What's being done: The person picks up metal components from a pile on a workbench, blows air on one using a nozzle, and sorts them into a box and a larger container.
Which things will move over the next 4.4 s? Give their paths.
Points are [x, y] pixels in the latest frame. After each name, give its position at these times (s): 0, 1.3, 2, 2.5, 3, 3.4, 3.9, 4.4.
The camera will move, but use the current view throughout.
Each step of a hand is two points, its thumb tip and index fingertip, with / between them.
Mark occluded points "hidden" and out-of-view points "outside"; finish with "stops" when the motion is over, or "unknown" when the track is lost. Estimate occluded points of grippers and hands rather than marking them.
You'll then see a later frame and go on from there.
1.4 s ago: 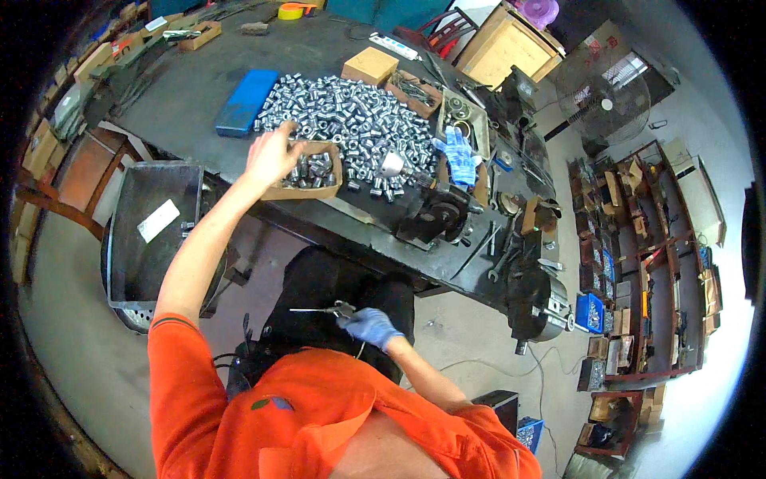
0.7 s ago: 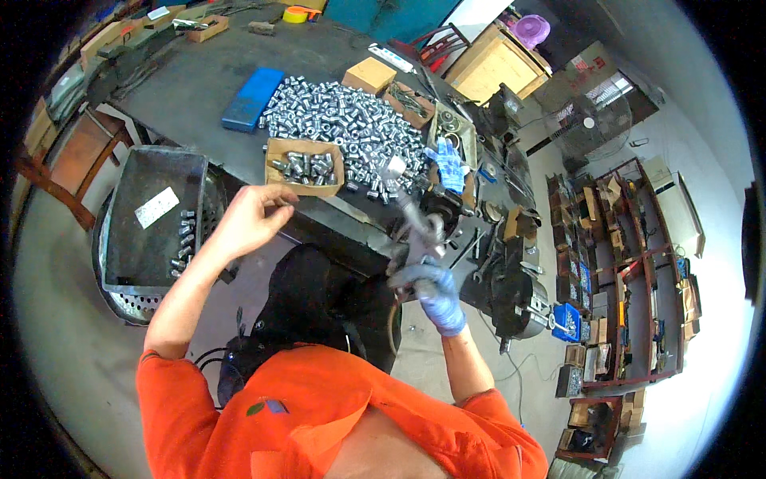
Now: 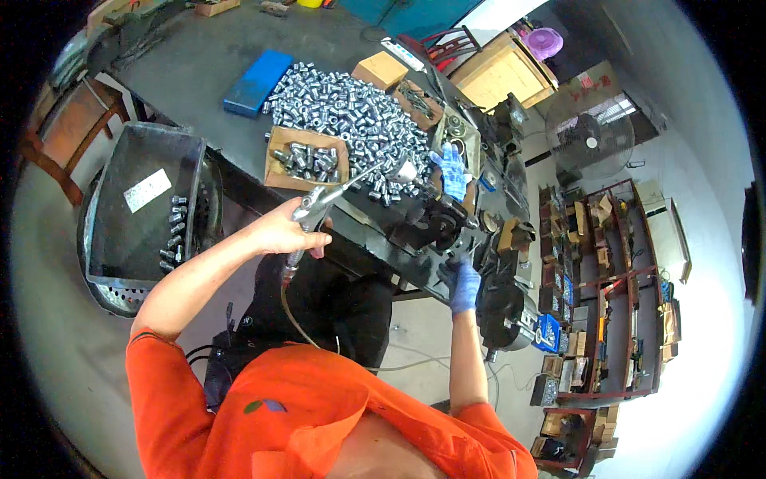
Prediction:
air blow gun with long nozzle: [314, 210] [319, 207] [354, 244] [383, 316] [333, 304] stops
small steel fitting: hidden hidden hidden hidden hidden [173, 201] [279, 156] [390, 161]
left hand: [330, 242]/[329, 227] [330, 238]/[331, 222] [357, 274]/[328, 253] [293, 262]/[305, 262] [177, 190]/[181, 176] [171, 201]/[170, 199] [273, 154]/[272, 150] [385, 161]/[387, 158]
right hand: [461, 258]/[450, 260] [472, 223]/[464, 221] [344, 279]/[338, 279] [374, 329]/[378, 313] [331, 313]/[336, 317] [369, 309]/[369, 308] [479, 251]/[461, 247] [477, 239]/[462, 235]

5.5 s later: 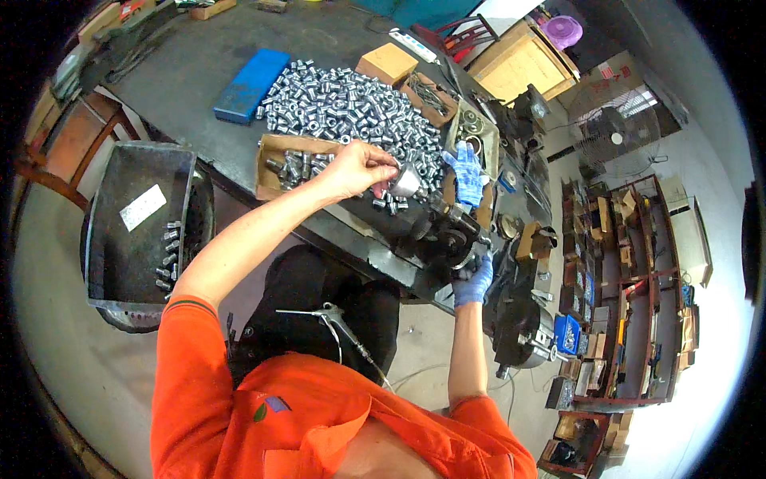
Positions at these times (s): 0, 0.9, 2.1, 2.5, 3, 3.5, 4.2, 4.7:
small steel fitting: [172, 225] [172, 225] [177, 221] [167, 193] [390, 165] stops
left hand: [393, 173]/[396, 171] [395, 154]/[379, 183] [169, 235]/[171, 228] [162, 202]/[164, 192] [389, 164]/[389, 168] [394, 169]/[396, 167] [387, 171]/[394, 167] [392, 175]/[396, 169]
right hand: [488, 252]/[474, 246] [515, 261]/[501, 253] [500, 260]/[482, 260] [499, 263]/[481, 262] [499, 263]/[482, 263] [512, 264]/[495, 264] [532, 245]/[511, 244] [488, 246]/[476, 240]

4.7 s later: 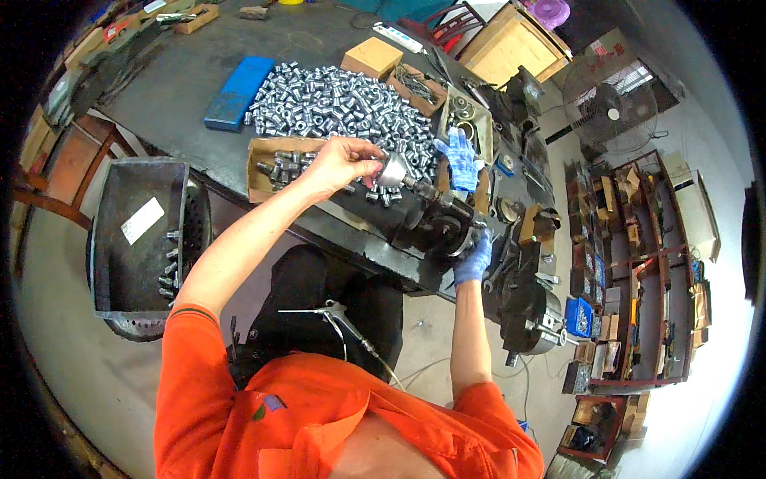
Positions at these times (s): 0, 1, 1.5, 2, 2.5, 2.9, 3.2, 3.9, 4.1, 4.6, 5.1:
small steel fitting: [379, 160] [367, 157] [189, 183] hidden hidden hidden hidden hidden hidden hidden hidden
small steel fitting: [172, 235] [172, 235] [172, 235] [205, 208] [257, 173] [380, 165] [378, 163] [380, 164] [383, 164] [377, 157] [301, 148]
left hand: [379, 166]/[383, 159] [371, 153]/[369, 160] [198, 193]/[196, 178] [165, 238]/[164, 227] [245, 166]/[252, 160] [375, 162]/[378, 159] [376, 167]/[383, 159] [377, 167]/[382, 159] [380, 165]/[384, 162] [381, 149]/[367, 173] [305, 155]/[298, 143]
right hand: [487, 230]/[475, 226] [490, 234]/[480, 231] [533, 238]/[522, 229] [492, 240]/[484, 237] [507, 265]/[489, 252] [504, 251]/[484, 250] [516, 249]/[495, 249] [490, 222]/[476, 214] [491, 220]/[475, 214] [521, 246]/[507, 243] [538, 209]/[524, 198]

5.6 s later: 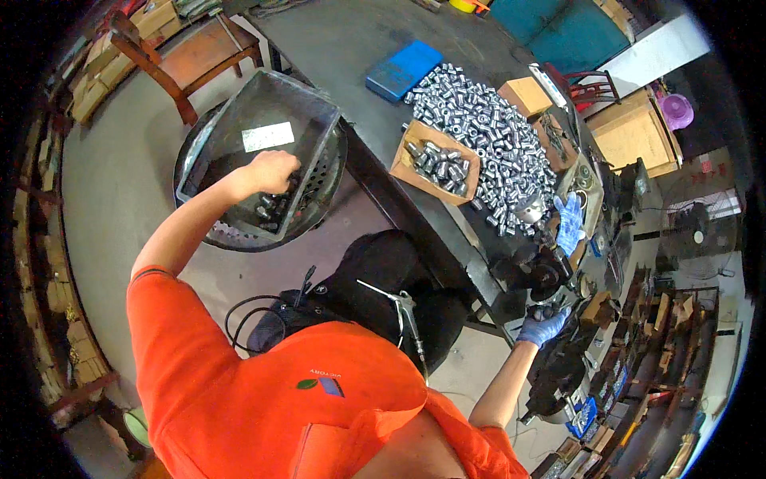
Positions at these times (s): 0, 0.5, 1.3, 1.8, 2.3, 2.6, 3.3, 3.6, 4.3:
small steel fitting: [286, 161] [281, 152] [517, 193] [528, 197] [526, 199] [522, 196] [517, 191] [468, 161] hidden
left hand: [284, 181]/[287, 173] [279, 162]/[271, 152] [516, 187]/[516, 194] [530, 201]/[531, 205] [530, 205]/[531, 200] [522, 198]/[520, 201] [523, 188]/[515, 196] [467, 167]/[467, 154] [273, 194]/[274, 187]
right hand: [568, 306]/[559, 292] [566, 307]/[559, 293] [569, 307]/[562, 294] [593, 317]/[581, 309] [577, 281]/[568, 264] [566, 294]/[559, 281] [575, 309]/[565, 296] [602, 270]/[595, 265] [565, 303]/[559, 290]

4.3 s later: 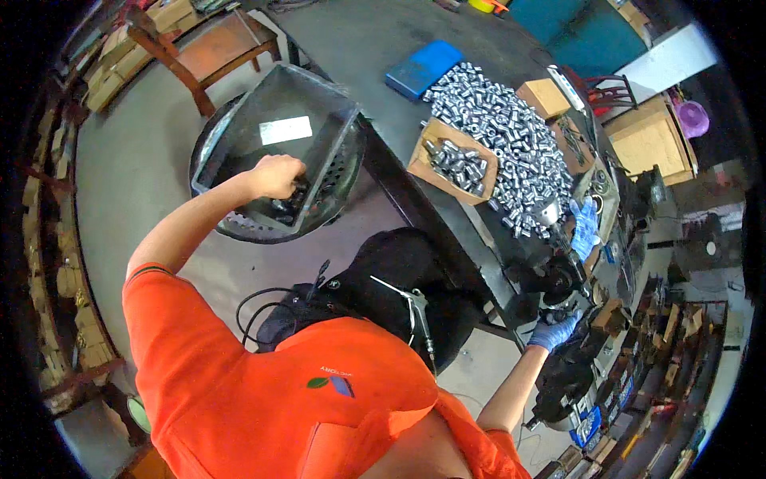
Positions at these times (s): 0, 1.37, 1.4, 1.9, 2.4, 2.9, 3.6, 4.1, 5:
small steel fitting: hidden [538, 197] [538, 198] [535, 198] [538, 196] [534, 192] [287, 160] hidden hidden
small steel fitting: [283, 195] [283, 195] [283, 195] [283, 195] [283, 195] [283, 195] [283, 195] [351, 190] [512, 189]
left hand: [289, 187]/[290, 180] [536, 199]/[538, 198] [537, 198]/[538, 198] [541, 196]/[538, 198] [545, 193]/[540, 197] [538, 187]/[534, 189] [279, 177]/[286, 163] [275, 201]/[280, 193] [510, 182]/[514, 183]
right hand: [577, 309]/[572, 296] [624, 303]/[610, 296] [628, 298]/[614, 290] [579, 286]/[571, 279] [597, 276]/[589, 274] [580, 307]/[567, 303] [584, 318]/[578, 306] [579, 312]/[571, 305] [579, 315]/[565, 308]

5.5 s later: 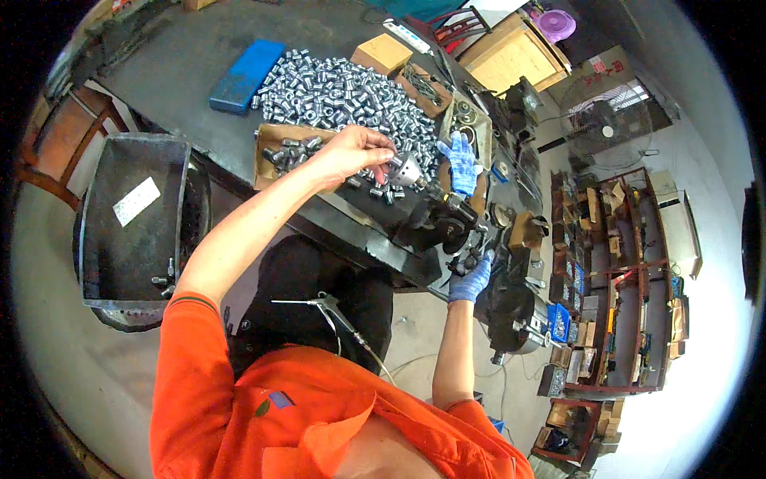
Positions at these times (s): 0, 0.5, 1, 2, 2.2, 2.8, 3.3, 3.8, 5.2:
small steel fitting: [394, 159] [393, 162] [391, 163] [360, 145] [283, 137] hidden hidden hidden hidden
small steel fitting: [159, 281] [159, 281] [159, 281] hidden hidden hidden [157, 275] [326, 166] [393, 159]
left hand: [392, 156]/[396, 157] [388, 167]/[399, 161] [391, 165]/[396, 161] [364, 148]/[358, 146] [279, 150]/[277, 136] [165, 279]/[158, 268] [150, 281]/[152, 269] [321, 158]/[324, 157] [391, 159]/[394, 157]
right hand: [490, 252]/[473, 251] [528, 236]/[510, 239] [481, 224]/[470, 215] [502, 206]/[490, 207] [531, 225]/[522, 214] [492, 245]/[480, 239] [491, 243]/[479, 243] [493, 241]/[477, 238] [478, 224]/[469, 221]

